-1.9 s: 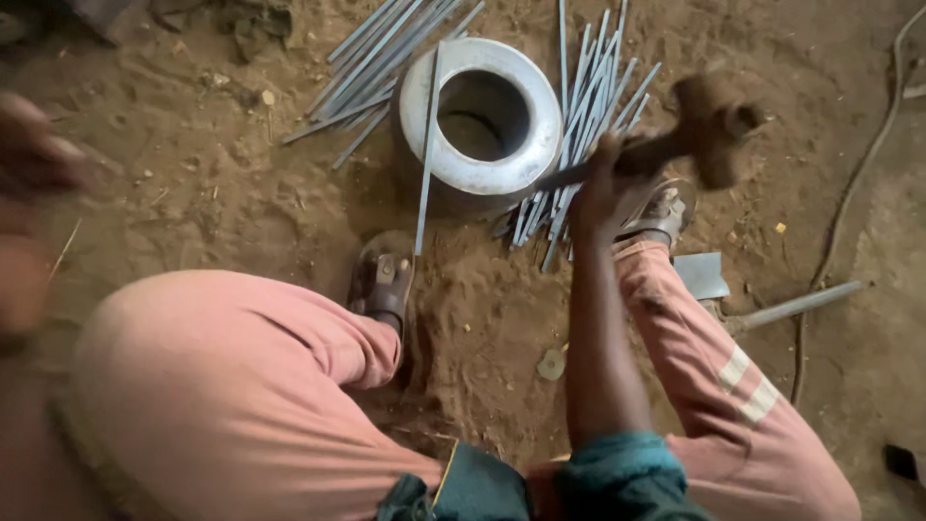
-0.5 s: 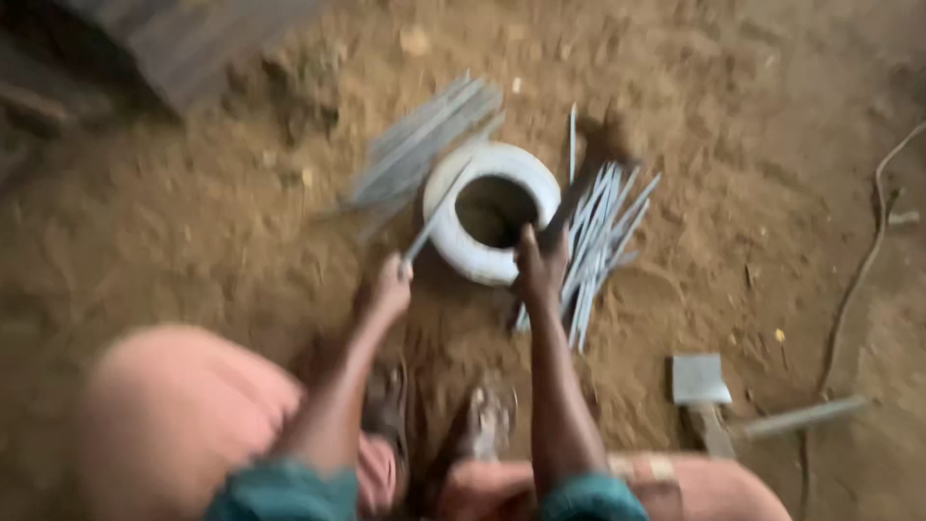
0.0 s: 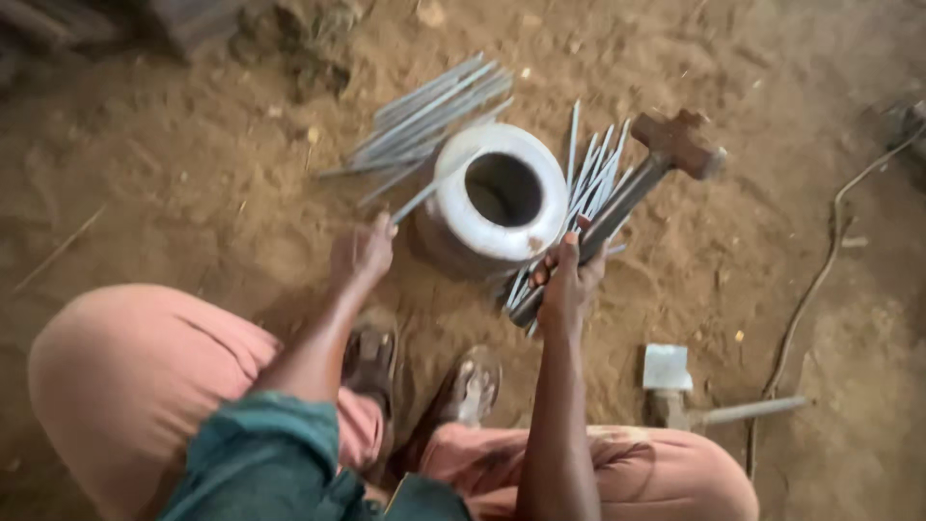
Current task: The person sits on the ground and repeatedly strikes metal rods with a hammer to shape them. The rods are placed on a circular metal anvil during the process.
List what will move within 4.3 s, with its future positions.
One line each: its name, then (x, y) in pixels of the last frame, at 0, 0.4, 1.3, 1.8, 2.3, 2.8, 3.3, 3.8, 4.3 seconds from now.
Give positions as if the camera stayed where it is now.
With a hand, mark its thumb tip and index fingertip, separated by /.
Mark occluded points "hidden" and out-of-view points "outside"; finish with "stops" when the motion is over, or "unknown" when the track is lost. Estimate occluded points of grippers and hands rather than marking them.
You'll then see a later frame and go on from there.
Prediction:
hammer with steel pipe handle: (622, 203) (621, 136) (476, 205) (497, 282) (505, 304) stops
short grey metal rod: (422, 194) (420, 190) (416, 226) (450, 208) (493, 213) (501, 206) stops
left hand: (388, 227)/(383, 224) (385, 225)/(381, 234) (394, 233)/(384, 244) (446, 225)/(455, 232) (487, 228)/(497, 234) (491, 219)/(507, 225) (497, 216)/(510, 219) (501, 218)/(510, 222) (503, 230)/(504, 228)
right hand: (569, 231)/(577, 216) (555, 204)/(552, 194) (478, 229)/(488, 222) (488, 294)/(484, 303) (508, 312)/(486, 313) stops

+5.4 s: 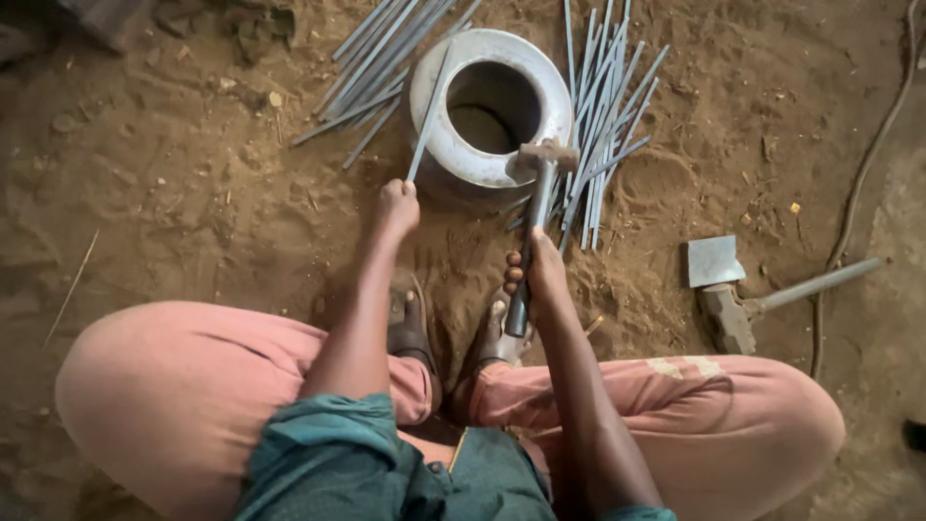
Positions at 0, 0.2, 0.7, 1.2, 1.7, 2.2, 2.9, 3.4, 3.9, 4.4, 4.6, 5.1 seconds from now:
hammer with steel pipe handle: (537, 221) (563, 151) (494, 96) (485, 118) (567, 195) (558, 204) (583, 281) (571, 276) (555, 301) (566, 305) (562, 306) (556, 286)
short grey metal rod: (425, 130) (418, 141) (409, 164) (410, 151) (431, 153) (446, 143) (467, 153) (444, 99) (501, 130) (502, 90) (504, 88) (482, 123)
left hand: (409, 179)/(407, 191) (396, 190)/(393, 209) (394, 199)/(391, 221) (395, 201)/(393, 224) (416, 189)/(428, 216) (450, 178)/(452, 196) (437, 76)/(455, 58) (366, 147)/(365, 145) (510, 169)/(506, 188) (505, 115)/(519, 124) (507, 110)/(519, 119) (477, 186)/(475, 205)
right hand: (538, 229)/(524, 241) (549, 185)/(544, 193) (480, 122)/(482, 133) (480, 135)/(485, 143) (549, 215)/(551, 230) (549, 219)/(545, 233) (586, 294)/(563, 293) (574, 287)/(548, 289) (560, 311)/(540, 318) (572, 315)/(550, 317) (566, 316)/(546, 318) (550, 310)/(539, 305)

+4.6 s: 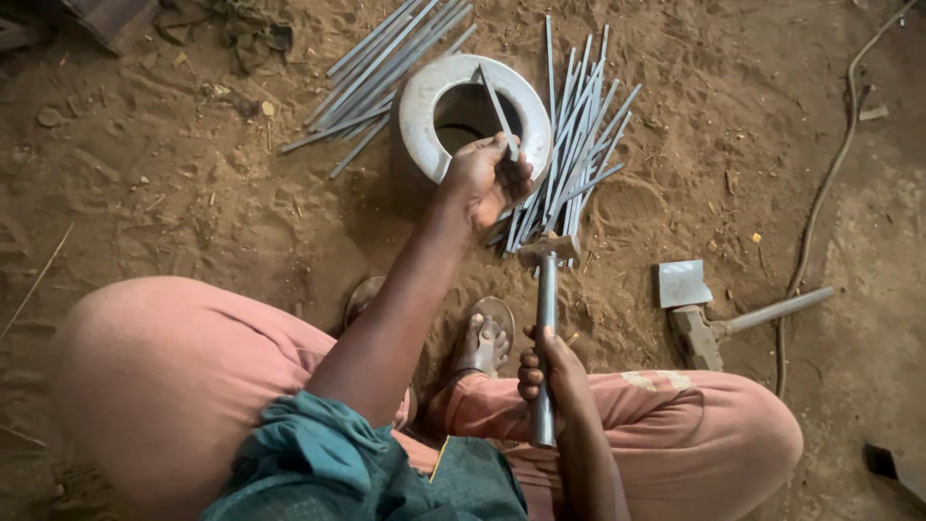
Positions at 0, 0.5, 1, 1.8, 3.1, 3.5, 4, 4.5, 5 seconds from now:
hammer with steel pipe handle: (546, 321) (541, 302) (538, 146) (582, 164) (571, 172) (565, 83) (550, 179) (567, 198) (550, 190)
short grey metal rod: (498, 113) (474, 144) (480, 129) (473, 150) (480, 145) (481, 144) (468, 149) (485, 120) (483, 127)
left hand: (500, 133)/(511, 143) (467, 204)/(464, 223) (461, 193)/(461, 212) (450, 206)/(453, 230) (478, 197)/(484, 219) (470, 210)/(466, 227) (457, 193)/(473, 212) (476, 146)/(495, 154) (476, 144)/(493, 150)
right hand: (550, 331)/(530, 333) (535, 324)/(524, 320) (529, 168)/(526, 174) (557, 170)/(554, 185) (567, 174)/(555, 184) (541, 105)/(546, 103) (546, 174)/(558, 179) (558, 204)/(557, 214) (544, 200)/(544, 210)

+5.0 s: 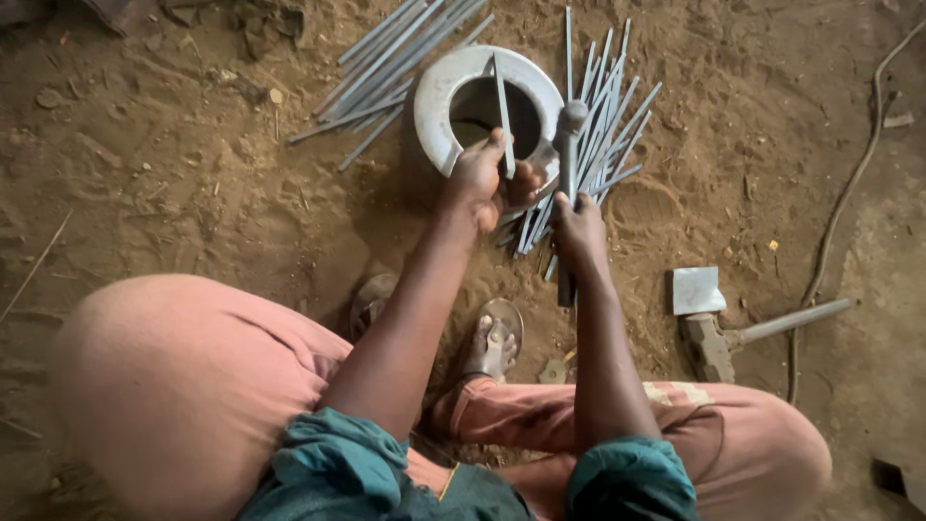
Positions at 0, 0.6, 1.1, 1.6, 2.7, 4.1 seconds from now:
short grey metal rod: (503, 116) (512, 112) (514, 106) (519, 108) (520, 110) (476, 130)
left hand: (496, 134)/(513, 141) (507, 138)/(524, 139) (509, 126)/(530, 135) (520, 127)/(534, 141) (522, 134)/(536, 140) (448, 195)/(445, 197)

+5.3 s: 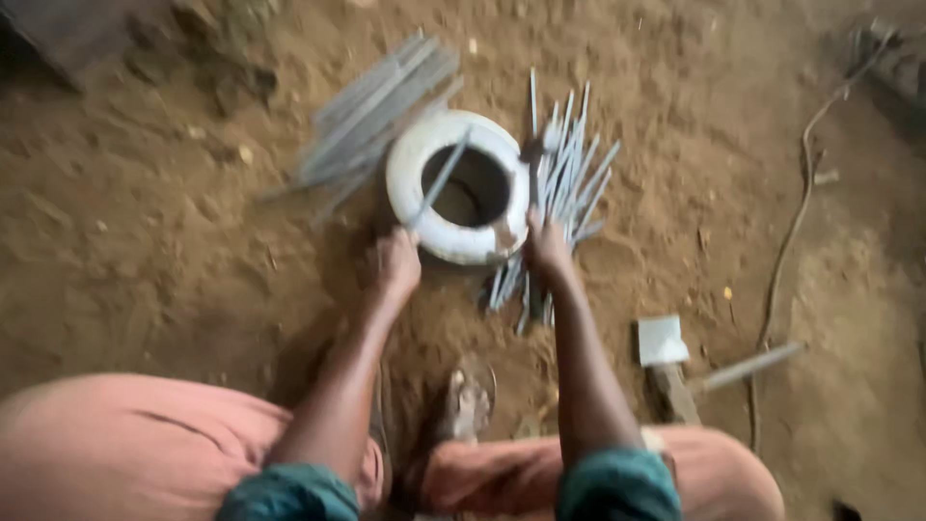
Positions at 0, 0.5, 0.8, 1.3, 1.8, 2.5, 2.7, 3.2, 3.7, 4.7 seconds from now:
hammer with steel pipe handle: (538, 207) (533, 234) (528, 235) (530, 235) (487, 137) (520, 243) stops
short grey metal rod: (434, 188) (445, 205) (438, 203) (439, 192) (441, 175) (439, 188) (441, 196) (449, 201) (472, 182) (455, 183)
left hand: (416, 232)/(407, 239) (438, 234)/(443, 236) (430, 239)/(429, 246) (424, 235)/(428, 255) (425, 233)/(424, 247) (426, 239)/(423, 257) (424, 244)/(418, 258) (439, 263)/(436, 272) (466, 215)/(470, 220) (447, 250)/(446, 254)
right hand: (529, 209)/(531, 220) (521, 239)/(525, 252) (516, 241)/(522, 254) (526, 223)/(515, 237) (488, 139)/(490, 135) (511, 250)/(517, 262) (511, 252)/(517, 260) (508, 252)/(513, 261) stops

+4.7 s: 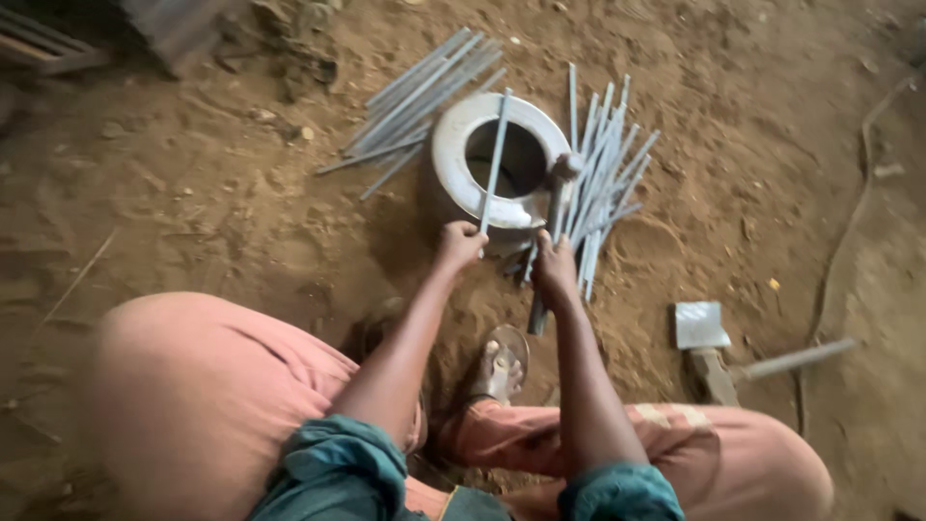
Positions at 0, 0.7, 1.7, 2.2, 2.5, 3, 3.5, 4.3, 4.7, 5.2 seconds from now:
hammer with steel pipe handle: (551, 229) (603, 157) (571, 195) (561, 207) (556, 190) (554, 185) (553, 181) hidden hidden (547, 180)
short grey metal rod: (493, 171) (488, 154) (512, 147) (507, 163) (488, 143) (132, 68) (82, 115) (102, 104) (111, 96) (234, 90)
left hand: (484, 233)/(483, 238) (484, 207)/(488, 230) (504, 197)/(504, 202) (508, 196)/(521, 201) (495, 156)/(510, 159) (226, 80)/(251, 92) (128, 96)/(160, 93) (182, 94)/(217, 93) (189, 86)/(234, 97) (286, 80)/(306, 81)
right hand: (539, 230)/(541, 242) (558, 167)/(552, 167) (539, 205)/(541, 219) (547, 202)/(551, 202) (540, 186)/(538, 195) (377, 132)/(385, 151) (500, 188)/(500, 209) (427, 171)/(427, 188) (373, 162)/(377, 179) (518, 189)/(510, 203)

